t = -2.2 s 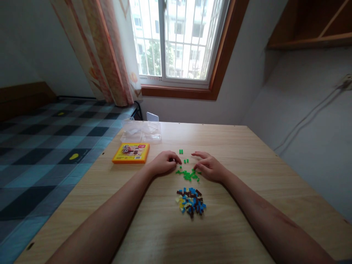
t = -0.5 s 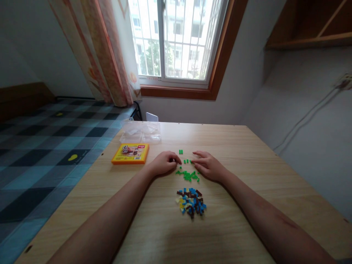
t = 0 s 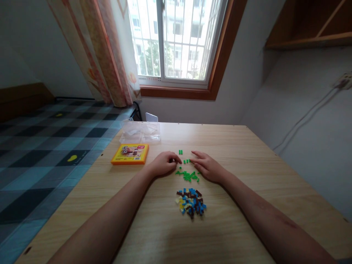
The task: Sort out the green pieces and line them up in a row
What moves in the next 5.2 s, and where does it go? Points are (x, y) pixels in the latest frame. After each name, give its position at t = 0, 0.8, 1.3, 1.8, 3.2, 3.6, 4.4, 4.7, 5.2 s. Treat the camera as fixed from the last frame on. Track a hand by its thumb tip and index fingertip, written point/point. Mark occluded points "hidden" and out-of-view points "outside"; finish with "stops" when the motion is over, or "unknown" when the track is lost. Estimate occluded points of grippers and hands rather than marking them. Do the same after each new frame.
left hand: (173, 164)/(182, 164) (176, 161)/(185, 161) (171, 160)/(180, 159) (173, 159)/(179, 160) (178, 165)/(180, 166) (178, 165)/(182, 166) (181, 170)/(178, 168) (181, 165)/(176, 167) (179, 159)/(175, 163)
right hand: (195, 164)/(189, 161) (197, 165)/(190, 160) (198, 176)/(192, 177) (195, 178)/(193, 178) (200, 163)/(194, 164) (199, 166)/(192, 167) (193, 170)/(190, 171) (194, 166)/(190, 167) (192, 165)/(185, 159)

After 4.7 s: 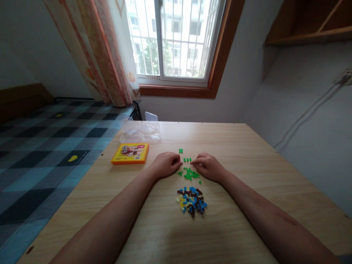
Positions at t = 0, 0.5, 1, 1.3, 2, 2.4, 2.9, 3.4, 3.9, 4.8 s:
small green brick: (185, 160) (185, 160) (185, 151) stops
small green brick: (188, 160) (188, 160) (188, 160) (188, 160) (188, 160) (188, 160) (188, 156) (186, 152) stops
left hand: (181, 164)/(176, 166) (179, 158)/(176, 162) (175, 151)/(174, 157) stops
right hand: (194, 165)/(190, 166) (192, 164)/(185, 158) (189, 153)/(185, 151) (188, 154)/(184, 152) (187, 154)/(182, 153) (189, 153)/(184, 153) (190, 156)/(187, 158) (189, 153)/(186, 154) stops

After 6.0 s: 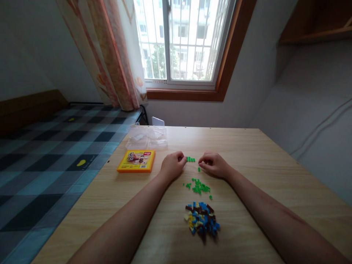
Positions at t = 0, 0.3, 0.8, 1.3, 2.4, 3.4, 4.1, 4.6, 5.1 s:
small green brick: (199, 169) (199, 169) (197, 160) stops
left hand: (185, 158)/(184, 163) (185, 158)/(184, 163) (185, 158)/(184, 163) (186, 158)/(184, 163) (186, 158)/(184, 163) (191, 166)/(186, 169) (188, 179)/(183, 176) (182, 180)/(184, 176) (184, 182)/(185, 177)
right hand: (200, 165)/(199, 165) (200, 170)/(200, 169) (199, 160)/(197, 161) (199, 161)/(197, 161) (199, 161)/(196, 161) (207, 152)/(205, 154) (206, 177)/(202, 175) (205, 182)/(202, 184) (206, 180)/(201, 182)

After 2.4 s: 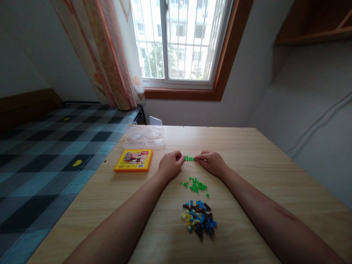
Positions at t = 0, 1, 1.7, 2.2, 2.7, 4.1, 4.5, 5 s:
left hand: (183, 157)/(181, 162) (189, 165)/(184, 168) (186, 178)/(181, 175) (179, 179)/(181, 175) (182, 181)/(182, 176) (182, 176)/(180, 174) (183, 176)/(180, 173) (190, 170)/(181, 172)
right hand: (197, 160)/(194, 160) (204, 151)/(203, 154) (203, 176)/(200, 174) (203, 181)/(199, 183) (203, 179)/(198, 181) (206, 188)/(206, 195) (210, 181)/(212, 191) (208, 175)/(200, 173)

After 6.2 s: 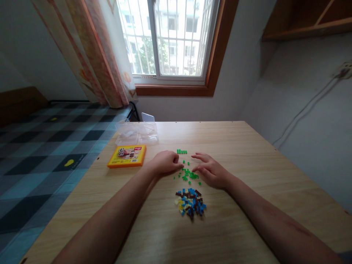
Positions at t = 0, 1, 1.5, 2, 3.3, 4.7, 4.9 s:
left hand: (184, 166)/(174, 167) (182, 176)/(176, 170) (183, 178)/(176, 170) (187, 180)/(178, 170) (184, 172)/(177, 170) (181, 167)/(175, 168) (181, 165)/(175, 167)
right hand: (198, 169)/(192, 172) (195, 184)/(188, 179) (194, 186)/(187, 182) (198, 170)/(193, 175) (191, 178)/(189, 179) (197, 164)/(193, 164) (196, 165)/(193, 166)

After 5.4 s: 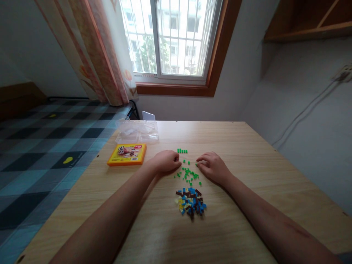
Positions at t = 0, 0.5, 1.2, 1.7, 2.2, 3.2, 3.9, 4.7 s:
small green brick: (196, 163) (196, 161) (196, 161) (198, 160) (194, 151) (189, 152) stops
left hand: (180, 164)/(175, 166) (180, 164)/(176, 166) (180, 163)/(176, 166) (180, 162)/(175, 164) (180, 160)/(175, 162) (172, 146)/(170, 152) stops
right hand: (198, 164)/(196, 164) (197, 162)/(195, 163) (197, 163)/(197, 162) (198, 160)/(197, 161) (195, 151)/(192, 153) (193, 154)/(188, 153) (192, 154)/(188, 153) (190, 164)/(189, 164)

